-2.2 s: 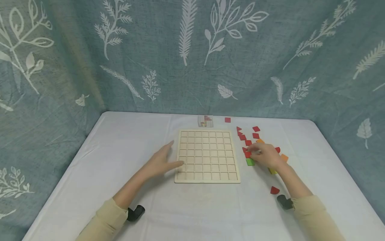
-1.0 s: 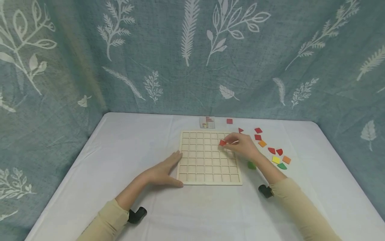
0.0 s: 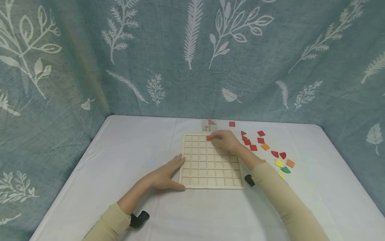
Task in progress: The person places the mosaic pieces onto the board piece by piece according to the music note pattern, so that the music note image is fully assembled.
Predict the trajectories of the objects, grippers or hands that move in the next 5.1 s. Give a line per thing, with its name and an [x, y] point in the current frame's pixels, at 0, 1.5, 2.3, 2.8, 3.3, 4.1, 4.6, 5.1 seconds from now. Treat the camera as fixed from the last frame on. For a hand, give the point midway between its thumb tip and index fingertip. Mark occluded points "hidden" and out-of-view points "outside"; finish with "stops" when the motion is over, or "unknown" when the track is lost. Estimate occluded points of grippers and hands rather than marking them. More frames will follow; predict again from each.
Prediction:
red triangle tile: [244, 138] [244, 137] [220, 139] [216, 138] stops
red square tile: [253, 147] [253, 147] [253, 147] [253, 147] [253, 147] [253, 147] [252, 147] [238, 143]
right hand: [203, 138] [235, 138] [212, 139] [207, 138] [214, 135] [243, 144] [244, 146] [231, 143]

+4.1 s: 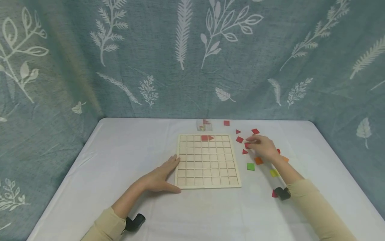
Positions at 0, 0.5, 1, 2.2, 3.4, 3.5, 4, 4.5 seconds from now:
red square tile: [248, 145] [247, 145] [233, 142] [206, 144] stops
right hand: [238, 142] [239, 145] [225, 142] [199, 144] [202, 140] [206, 139] [225, 137] [231, 138]

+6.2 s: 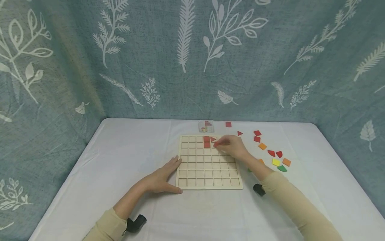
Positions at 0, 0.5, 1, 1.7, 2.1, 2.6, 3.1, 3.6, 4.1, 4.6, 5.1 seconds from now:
red triangle tile: [239, 133] [239, 133] [240, 133] [240, 134] [240, 134] [225, 138] [220, 144] stops
right hand: [208, 144] [207, 144] [221, 137] [233, 134] [231, 135] [217, 138] [212, 145] [212, 145] [211, 145] [225, 143] [248, 140]

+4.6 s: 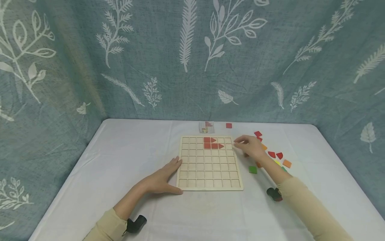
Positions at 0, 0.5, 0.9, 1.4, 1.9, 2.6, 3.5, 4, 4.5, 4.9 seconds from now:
red square tile: [259, 139] [259, 139] [258, 139] [246, 140] [228, 146] [208, 153] stops
right hand: [226, 143] [249, 140] [250, 140] [238, 140] [221, 147] [201, 153] [216, 143] [244, 135] [252, 133] [249, 134]

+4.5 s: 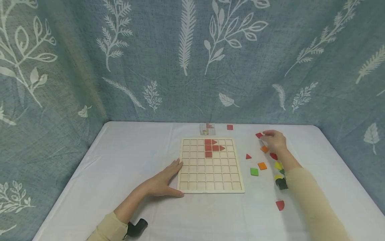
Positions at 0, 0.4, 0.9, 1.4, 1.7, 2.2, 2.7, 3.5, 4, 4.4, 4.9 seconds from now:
red square tile: [259, 135] [259, 135] [250, 135] [227, 145] [219, 153] [216, 155] stops
right hand: [253, 134] [250, 136] [242, 136] [219, 145] [211, 154] [208, 155] [209, 153] [223, 132] [224, 128] [223, 130] [223, 131]

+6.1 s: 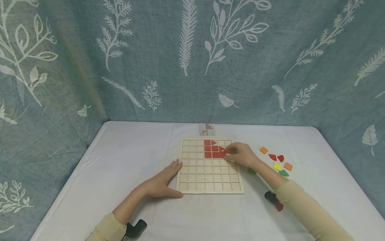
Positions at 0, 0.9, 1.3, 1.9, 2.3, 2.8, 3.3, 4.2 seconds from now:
red triangle tile: [247, 159] [247, 159] [247, 159] [247, 159] [247, 159] [247, 159] [248, 159] [229, 157]
right hand: [216, 154] [217, 155] [230, 154] [251, 156] [257, 156] [245, 157] [237, 158] [220, 157]

